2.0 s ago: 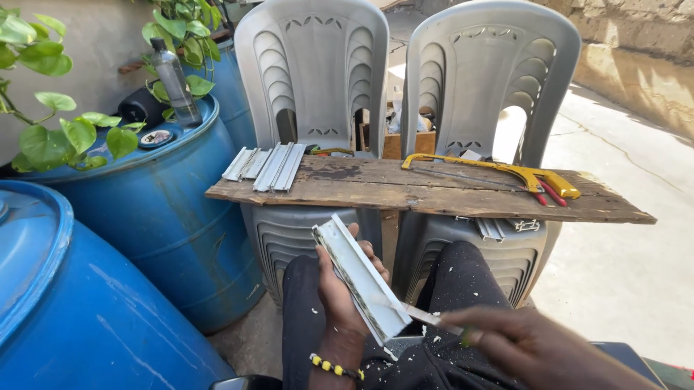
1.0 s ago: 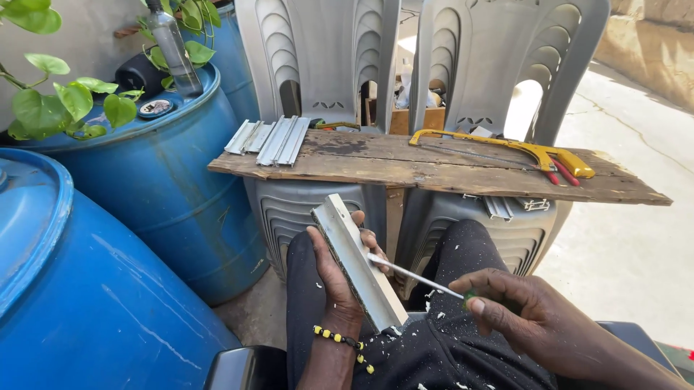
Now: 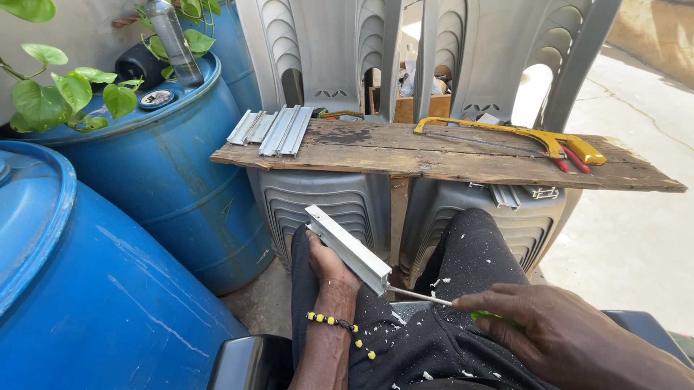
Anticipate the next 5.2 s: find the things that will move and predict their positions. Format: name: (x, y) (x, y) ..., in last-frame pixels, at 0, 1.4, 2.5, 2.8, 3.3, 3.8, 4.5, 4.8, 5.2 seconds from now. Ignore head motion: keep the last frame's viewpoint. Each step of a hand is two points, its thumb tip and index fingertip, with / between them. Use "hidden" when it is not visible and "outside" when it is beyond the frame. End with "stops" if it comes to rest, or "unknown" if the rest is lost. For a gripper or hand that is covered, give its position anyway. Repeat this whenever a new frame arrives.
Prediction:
white aluminium profile piece: (348, 249) (342, 250) (333, 247) (340, 249) (360, 249) (339, 246) (352, 244) (360, 248) (374, 249)
green-handled screwdriver: (455, 305) (448, 314) (433, 314) (418, 315) (405, 295) (450, 315) (444, 312) (430, 308) (407, 284)
left hand: (306, 232)/(336, 230) (313, 220)/(338, 223) (293, 234)/(325, 233) (298, 231)/(330, 229) (314, 234)/(344, 230) (291, 239)/(304, 226) (301, 234)/(319, 229) (308, 234)/(323, 216) (321, 228)/(356, 212)
right hand: (479, 322)/(448, 306) (468, 325)/(441, 318) (453, 343)/(431, 315) (436, 343)/(419, 315) (427, 328)/(410, 299) (475, 340)/(448, 318) (470, 344)/(445, 317) (460, 346)/(433, 317) (430, 318)/(413, 292)

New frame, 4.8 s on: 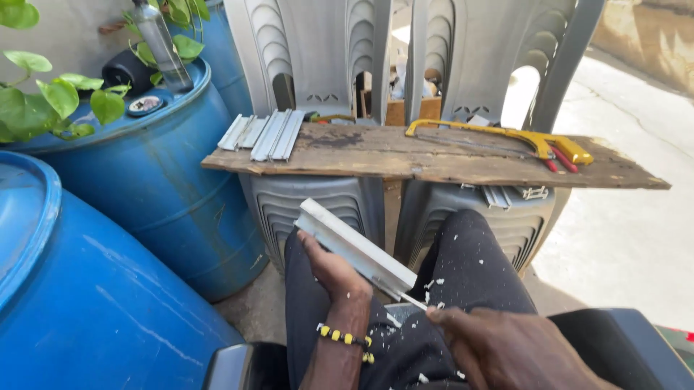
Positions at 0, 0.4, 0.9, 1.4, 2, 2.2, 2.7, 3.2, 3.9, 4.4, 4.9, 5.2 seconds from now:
white aluminium profile piece: (355, 249) (368, 250) (375, 250) (396, 263) (373, 256) (368, 259) (374, 265) (383, 274) (381, 273) (358, 271) (376, 275) (391, 277)
green-handled screwdriver: (425, 308) (401, 284) (426, 286) (435, 271) (430, 269) (416, 282) (400, 279) (400, 274) (406, 280) (445, 290) (432, 282) (440, 283)
left hand: (302, 236)/(317, 219) (315, 230)/(350, 213) (325, 222)/(346, 205) (346, 217)/(410, 232) (330, 217)/(361, 214) (314, 222)/(352, 221) (316, 229)/(363, 222) (328, 228)/(373, 230) (329, 224)/(370, 232) (314, 225)/(350, 228) (333, 220)/(380, 225) (347, 222)/(386, 227)
right hand: (455, 344)/(428, 316) (425, 318)/(408, 292) (442, 306)/(422, 292) (437, 280)/(430, 282) (443, 293)/(425, 262) (447, 319)/(420, 284) (426, 321)/(404, 286) (425, 317)/(405, 280) (439, 332)/(410, 284) (458, 303)/(424, 289) (430, 293)/(419, 282) (433, 297)/(439, 309)

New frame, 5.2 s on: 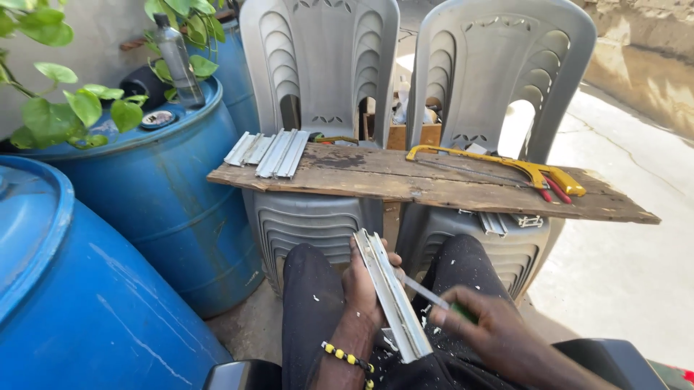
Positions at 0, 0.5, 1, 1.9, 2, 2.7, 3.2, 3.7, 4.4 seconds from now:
white aluminium profile piece: (391, 295) (424, 274) (429, 270) (362, 252) (356, 254) (385, 262) (402, 266) (393, 264) (389, 262)
green-handled screwdriver: (440, 302) (438, 279) (425, 286) (439, 308) (440, 314) (411, 291) (464, 262) (450, 280) (439, 293)
left hand: (350, 238)/(388, 244) (413, 255)/(439, 252) (405, 246)/(449, 245) (330, 238)/(364, 221) (323, 240)/(354, 223) (357, 243)/(391, 238) (387, 241)/(420, 260) (375, 244)/(416, 257) (388, 244)/(387, 232)
right hand: (433, 315)/(439, 329) (426, 306)/(427, 298) (426, 309)/(433, 319) (452, 324)/(434, 309) (457, 333)/(434, 315) (427, 330)/(410, 299) (471, 283)/(462, 252) (458, 291)/(447, 285) (445, 305)/(435, 299)

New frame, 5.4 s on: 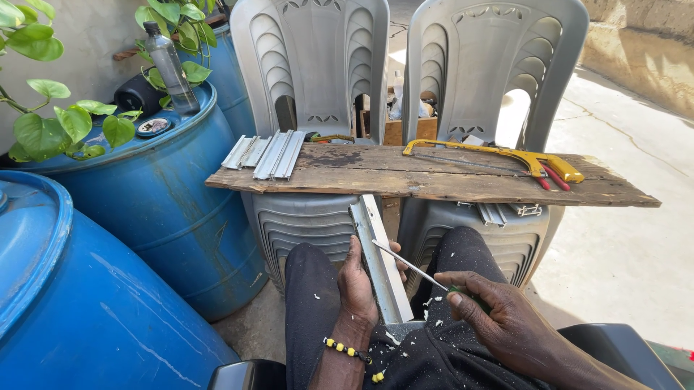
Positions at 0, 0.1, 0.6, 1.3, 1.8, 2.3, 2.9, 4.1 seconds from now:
white aluminium profile piece: (381, 259) (380, 259) (369, 259) (346, 260) (338, 262) (345, 263) (350, 263) (338, 260)
green-handled screwdriver: (439, 285) (439, 285) (435, 297) (442, 326) (420, 326) (425, 326) (414, 321) (419, 310)
left hand: (351, 237)/(398, 247) (351, 238)/(398, 248) (333, 240)/(375, 237) (303, 249)/(338, 240) (297, 255)/(330, 244) (301, 257)/(337, 242) (304, 255)/(345, 244) (290, 256)/(308, 242)
right hand: (452, 296)/(433, 278) (452, 296)/(430, 278) (449, 314)/(431, 299) (473, 345)/(435, 326) (450, 355)/(417, 326) (456, 362)/(422, 332) (445, 358)/(415, 322) (448, 347)/(418, 310)

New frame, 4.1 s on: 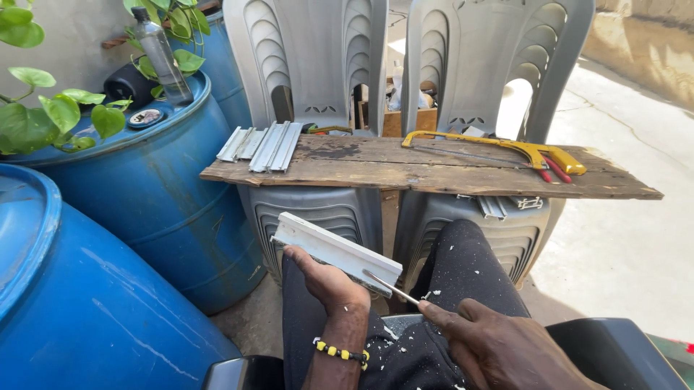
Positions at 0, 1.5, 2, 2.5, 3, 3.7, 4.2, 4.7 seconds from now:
white aluminium profile piece: (337, 253) (319, 252) (321, 253) (339, 254) (337, 252) (352, 253) (373, 248) (345, 253)
green-handled screwdriver: (419, 303) (442, 296) (428, 297) (410, 298) (413, 298) (393, 292) (380, 274) (457, 288)
left hand: (288, 251)/(307, 236) (268, 254)/(281, 243) (270, 253)/(285, 242) (288, 249)/(300, 231) (284, 253)/(298, 229) (299, 252)/(318, 229) (327, 247)/(351, 219) (294, 234)/(337, 221)
right hand: (448, 341)/(417, 304) (478, 332)/(440, 295) (462, 327)/(426, 294) (447, 333)/(409, 298) (450, 344)/(418, 296) (426, 337)/(396, 291) (415, 321)/(388, 274) (471, 317)/(456, 273)

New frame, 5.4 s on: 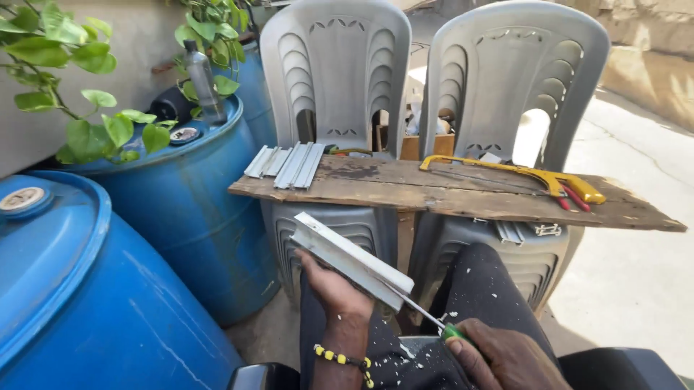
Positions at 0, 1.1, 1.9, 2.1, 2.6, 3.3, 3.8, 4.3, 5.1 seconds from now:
white aluminium profile piece: (352, 261) (350, 270) (378, 279) (376, 281) (388, 281) (396, 287) (386, 232) (385, 216) (374, 208)
green-handled screwdriver: (436, 322) (451, 353) (450, 320) (460, 319) (452, 320) (445, 233) (399, 186) (386, 180) (385, 180)
left hand: (295, 251)/(335, 236) (293, 246)/(328, 227) (330, 239)/(375, 242) (325, 241)/(375, 246) (335, 246)/(358, 224) (349, 240)/(395, 237) (350, 200)/(388, 196) (363, 206)/(399, 202) (354, 202)/(392, 200)
right hand: (447, 343)/(455, 352) outside/(464, 346) (470, 351)/(468, 313) (479, 354)/(478, 312) (478, 355)/(472, 314) (456, 253)/(451, 219) (406, 196)/(403, 182) (396, 198)/(392, 187) (390, 158)/(393, 160)

